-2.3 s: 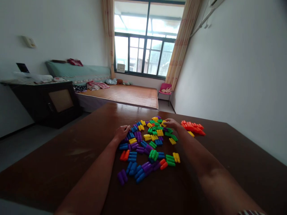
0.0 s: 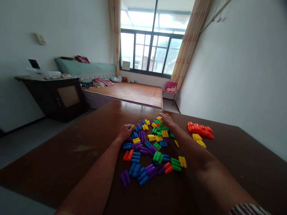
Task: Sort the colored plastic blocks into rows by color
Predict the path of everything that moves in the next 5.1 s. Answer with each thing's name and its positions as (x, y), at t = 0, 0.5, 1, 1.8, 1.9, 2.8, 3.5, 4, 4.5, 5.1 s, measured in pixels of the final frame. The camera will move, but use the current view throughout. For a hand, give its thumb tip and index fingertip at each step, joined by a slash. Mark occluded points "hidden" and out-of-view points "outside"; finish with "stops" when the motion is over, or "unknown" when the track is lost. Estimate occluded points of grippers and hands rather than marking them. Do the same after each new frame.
yellow plastic block: (159, 118) (165, 120) (198, 121) (203, 138) (202, 138) hidden hidden (211, 139) (211, 139) hidden
yellow plastic block: hidden (163, 126) (163, 126) (163, 126) (163, 126) (164, 127) (196, 128) (165, 133) (179, 125) (206, 146)
purple plastic block: hidden hidden hidden hidden hidden hidden (192, 132) (161, 137) (154, 138) (137, 122)
left hand: (134, 126)/(134, 131) (135, 126)/(134, 130) (134, 125)/(134, 129) (134, 125)/(133, 129) (134, 125)/(133, 129) (134, 126)/(134, 130) (134, 125)/(134, 129) (142, 124)/(141, 124) (154, 139)/(153, 137) (138, 125)/(135, 122)
right hand: (161, 119)/(158, 115) (165, 120)/(165, 122) (200, 122)/(198, 121) (205, 141)/(204, 138) (204, 141)/(203, 138) (165, 129)/(161, 125) (198, 129)/(197, 129) (168, 136)/(169, 133) (180, 128)/(178, 126) (205, 140)/(209, 143)

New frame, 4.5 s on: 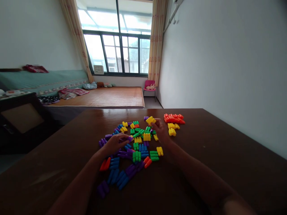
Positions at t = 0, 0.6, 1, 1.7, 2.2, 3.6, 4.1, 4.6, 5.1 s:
yellow plastic block: (151, 121) (179, 132) (179, 132) (178, 130) hidden hidden hidden hidden hidden
purple plastic block: (131, 139) (113, 129) (111, 129) (114, 129) (109, 135) hidden hidden hidden hidden
yellow plastic block: (147, 137) (147, 137) (147, 137) (147, 137) (148, 138) (179, 130) hidden hidden hidden
yellow plastic block: hidden hidden hidden hidden hidden hidden (143, 133) (143, 132) (184, 125)
left hand: (130, 141)/(131, 139) (114, 132)/(112, 129) (113, 131)/(111, 129) (114, 131)/(113, 128) (113, 133)/(114, 131) stops
right hand: (152, 124)/(151, 122) (178, 128)/(182, 129) (172, 135)/(170, 131) (181, 134)/(182, 132) (148, 136)/(147, 131) (178, 121)/(178, 122) (146, 129)/(143, 130) (142, 131)/(143, 128) (186, 124)/(188, 126)

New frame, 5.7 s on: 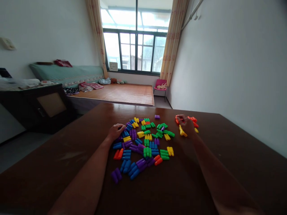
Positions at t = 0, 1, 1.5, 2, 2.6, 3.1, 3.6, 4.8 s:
yellow plastic block: (141, 134) (194, 121) (199, 136) (197, 134) (197, 137) (197, 137) (197, 137) hidden
yellow plastic block: (136, 120) (136, 120) (136, 120) (136, 120) (136, 120) (139, 121) (175, 134) (198, 133)
right hand: (178, 119)/(177, 119) (192, 120)/(193, 120) (199, 134)/(203, 136) (197, 131)/(199, 135) (148, 126)/(145, 125) (137, 124)/(135, 120) (172, 135)/(175, 132) (197, 131)/(201, 135)

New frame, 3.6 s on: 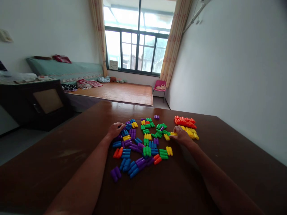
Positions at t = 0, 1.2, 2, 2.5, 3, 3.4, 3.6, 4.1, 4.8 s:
yellow plastic block: (173, 134) (195, 134) hidden hidden hidden hidden hidden hidden hidden
yellow plastic block: (167, 137) (167, 137) (165, 137) (191, 123) (188, 127) hidden hidden hidden hidden
yellow plastic block: (170, 151) (170, 151) (170, 151) (170, 151) (170, 151) (170, 151) (169, 150) (171, 137) (192, 130)
right hand: (170, 136)/(174, 132) (195, 132)/(199, 135) (165, 140)/(163, 137) (190, 124)/(192, 122) (188, 126)/(187, 125) (182, 128)/(181, 128) (171, 151)/(165, 144) (174, 139)/(170, 133) (191, 128)/(193, 131)

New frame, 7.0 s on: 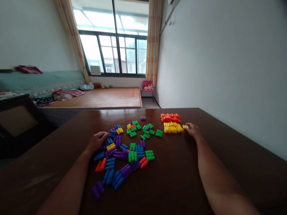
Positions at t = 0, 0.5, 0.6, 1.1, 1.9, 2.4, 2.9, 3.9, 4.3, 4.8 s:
yellow plastic block: (120, 131) (120, 131) (120, 131) (120, 131) (126, 134) (125, 137) (129, 128) (131, 134) (167, 113) (181, 123)
blue plastic block: hidden hidden hidden hidden (121, 131) (126, 133) (132, 134) (125, 138) (118, 135) (115, 136)
left hand: (109, 134)/(109, 135) (109, 134)/(109, 135) (109, 134)/(110, 135) (108, 134)/(110, 136) (108, 134)/(110, 135) (108, 134)/(110, 136) (108, 134)/(110, 135) (128, 141)/(129, 136) (121, 138)/(121, 134) (117, 136)/(118, 131)
right hand: (188, 129)/(186, 126) (185, 127)/(183, 125) (186, 126)/(185, 123) (137, 132)/(133, 130) (129, 136)/(122, 136) (121, 137)/(124, 134) (129, 127)/(127, 124) (132, 134)/(135, 133) (168, 113)/(167, 112) (180, 121)/(182, 122)

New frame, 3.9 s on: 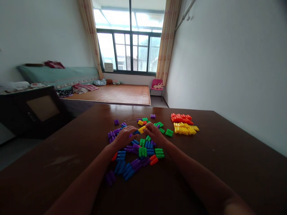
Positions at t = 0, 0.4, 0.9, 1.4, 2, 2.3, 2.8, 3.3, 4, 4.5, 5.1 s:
yellow plastic block: (142, 130) (179, 113) (193, 125) hidden hidden hidden hidden hidden hidden hidden hidden
blue plastic block: (136, 133) (130, 129) (126, 129) hidden hidden hidden hidden hidden hidden hidden hidden
green plastic block: (160, 153) (160, 153) (160, 153) (160, 153) (161, 154) (160, 151) (149, 138) hidden hidden hidden hidden
purple plastic block: hidden hidden hidden (153, 143) (153, 143) (153, 143) (147, 144) (140, 145) (187, 144) (186, 142) (186, 148)
left hand: (139, 135)/(140, 131) (132, 132)/(132, 129) (129, 130)/(129, 125) (114, 127)/(115, 129) (124, 126)/(125, 129) (125, 127)/(125, 131) (125, 127)/(126, 131) (126, 128)/(126, 131) (122, 126)/(124, 126) (122, 127)/(121, 131) (119, 129)/(121, 131)
right hand: (144, 130)/(146, 129) (180, 112)/(179, 111) (192, 122)/(195, 124) (189, 116)/(189, 117) (162, 154)/(160, 148) (162, 156)/(159, 147) (146, 142)/(145, 140) (140, 148)/(137, 143) (191, 149)/(186, 141) (183, 143)/(185, 140) (149, 146)/(146, 140)

